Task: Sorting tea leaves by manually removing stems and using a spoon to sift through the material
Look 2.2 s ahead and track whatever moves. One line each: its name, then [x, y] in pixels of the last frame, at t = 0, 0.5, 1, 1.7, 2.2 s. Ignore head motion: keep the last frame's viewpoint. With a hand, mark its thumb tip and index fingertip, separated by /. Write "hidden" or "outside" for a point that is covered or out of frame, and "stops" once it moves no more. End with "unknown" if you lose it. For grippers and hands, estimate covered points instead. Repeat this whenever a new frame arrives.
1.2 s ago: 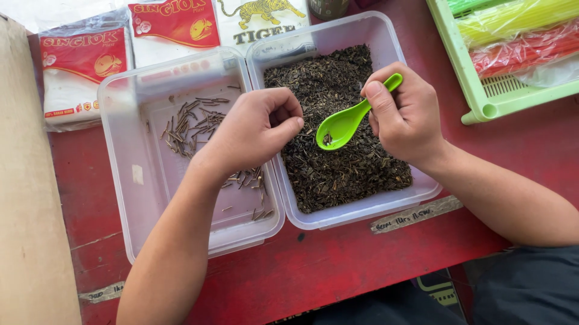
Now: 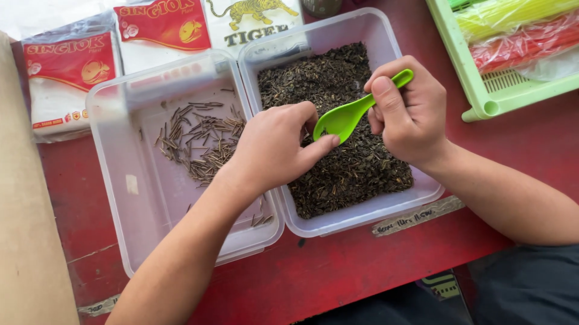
green plastic spoon: [357, 109] [354, 106] [362, 101] [356, 139] [338, 151]
left hand: [336, 141]/[309, 134] [316, 126]/[305, 122] [314, 116]/[303, 119] [312, 108]/[299, 117] [308, 110]/[298, 120]
right hand: [376, 79]/[370, 90] [377, 81]/[370, 90] [391, 91]/[384, 91] [367, 127]/[364, 132] [348, 158]/[338, 149]

